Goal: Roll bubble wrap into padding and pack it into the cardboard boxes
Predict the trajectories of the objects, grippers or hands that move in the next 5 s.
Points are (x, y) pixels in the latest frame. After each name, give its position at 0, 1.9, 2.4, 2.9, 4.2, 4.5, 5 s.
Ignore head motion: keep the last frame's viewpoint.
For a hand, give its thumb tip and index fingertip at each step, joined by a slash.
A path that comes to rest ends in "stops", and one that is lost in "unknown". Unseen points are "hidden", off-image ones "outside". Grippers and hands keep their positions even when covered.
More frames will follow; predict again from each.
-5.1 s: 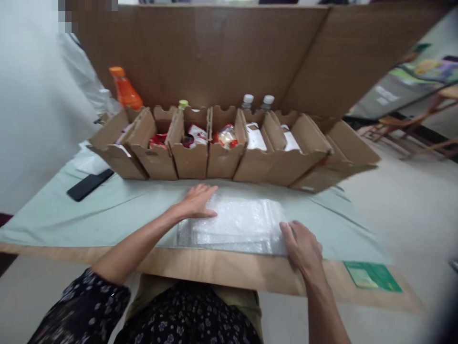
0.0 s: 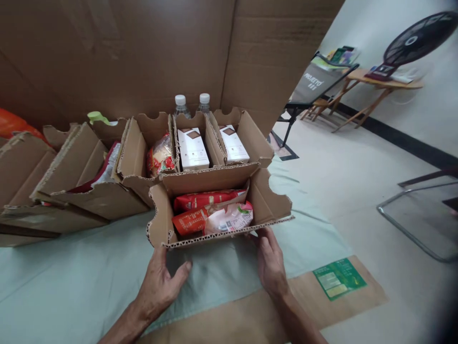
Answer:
short bubble wrap sheet: hidden outside (104, 296) (133, 304) (148, 273) (144, 273) (142, 277)
left hand: (185, 257)/(176, 230) outside/(15, 312) (31, 342)/(49, 319) (124, 305)/(138, 283) (116, 301)/(130, 283) outside/(134, 313) (128, 303)/(135, 274)
right hand: (263, 236)/(253, 221) (133, 340)/(141, 303) (129, 330)/(137, 302) outside (201, 298)/(183, 295) (157, 319)/(142, 325) (156, 327)/(141, 319)

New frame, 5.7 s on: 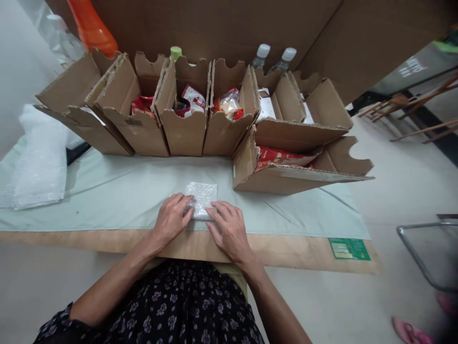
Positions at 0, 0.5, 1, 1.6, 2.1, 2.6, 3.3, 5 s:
short bubble wrap sheet: (201, 202) (200, 204) (195, 224) (316, 202) (270, 162) (267, 171) (263, 176) (318, 209)
cardboard box with red and pink snack packets: (293, 161) (293, 161) (293, 161) (293, 161) (293, 161) (293, 161) (293, 161) (328, 192)
left hand: (190, 207)/(195, 198) (189, 201)/(192, 193) (196, 216)/(188, 197) (206, 203)/(208, 190) (210, 200)/(217, 197) (211, 200)/(217, 198) (212, 203)/(218, 195) unknown
right hand: (210, 219)/(203, 210) (207, 216)/(205, 204) (208, 235)/(204, 226) (326, 207)/(332, 199) (281, 158)/(282, 157) (268, 170)/(261, 167) (399, 157)/(401, 150) (365, 209)/(372, 195)

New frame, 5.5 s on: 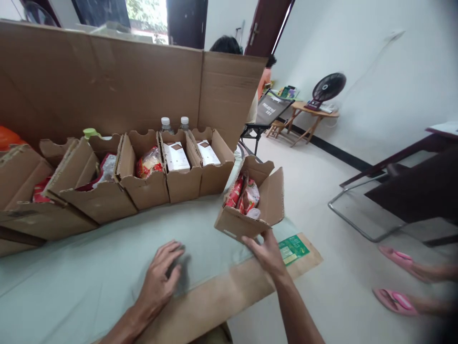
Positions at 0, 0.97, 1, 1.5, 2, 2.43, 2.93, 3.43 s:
cardboard box with red and pink snack packets: (252, 201) (246, 163) (246, 162) (236, 159) stops
cardboard box with white carton: (213, 161) (213, 161) (213, 161) (211, 158) (228, 223) (224, 250) (216, 252) (188, 227)
left hand: (178, 264)/(187, 255) (168, 258)/(175, 252) (168, 258)/(175, 252) (167, 257)/(174, 251) (162, 260)/(170, 253) (156, 314)/(165, 306) (171, 324)/(173, 291) (155, 276)/(148, 242)
right hand: (245, 236)/(252, 221) (246, 181)/(245, 181) (246, 182)/(246, 182) (220, 171)/(216, 166) (245, 264)/(236, 262) (302, 283)/(291, 268) (251, 237)/(237, 232) (218, 242)/(221, 228)

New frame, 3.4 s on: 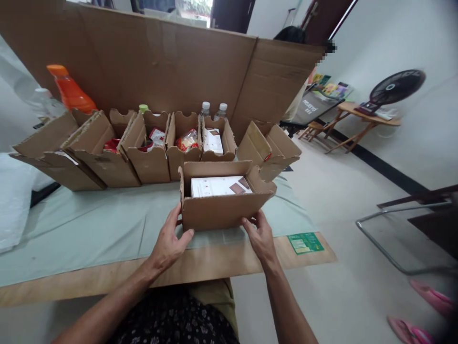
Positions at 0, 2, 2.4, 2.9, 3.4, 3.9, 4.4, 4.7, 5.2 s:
long bubble wrap sheet: hidden outside (31, 207) (150, 242) (148, 244) (144, 230) (147, 224) stops
cardboard box with white carton: (222, 196) (221, 176) stops
left hand: (190, 228)/(185, 203) (20, 217)/(19, 214) (63, 228)/(66, 228) (164, 275)/(166, 265) (130, 303)/(143, 270) (124, 300)/(127, 252) (136, 256)/(138, 232) (137, 265)/(138, 246) (133, 253)/(139, 242)

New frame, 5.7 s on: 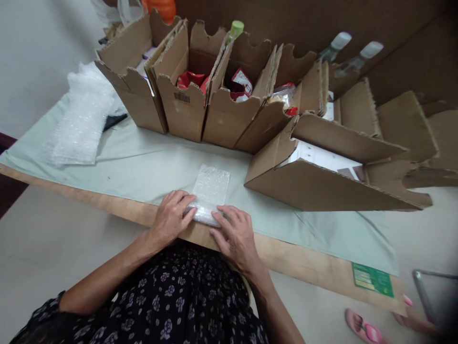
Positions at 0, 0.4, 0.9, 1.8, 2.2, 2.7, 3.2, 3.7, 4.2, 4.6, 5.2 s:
long bubble wrap sheet: (209, 197) (208, 202) (208, 206) (418, 179) (327, 144) (310, 135) (302, 139) (310, 136) (288, 147) (284, 152) (290, 149)
left hand: (194, 207)/(197, 200) (196, 208)/(200, 199) (197, 214)/(196, 200) (234, 201)/(238, 192) (232, 196)/(234, 192) (232, 197)/(235, 195) stops
right hand: (214, 223)/(211, 212) (219, 221)/(215, 209) (214, 211)/(210, 202) (450, 186)/(437, 168) (337, 135)/(330, 140) (302, 138)/(301, 137) (307, 140)/(302, 131) (308, 135)/(306, 130) (296, 143)/(280, 131) (289, 142)/(281, 143) (292, 146)/(284, 141)

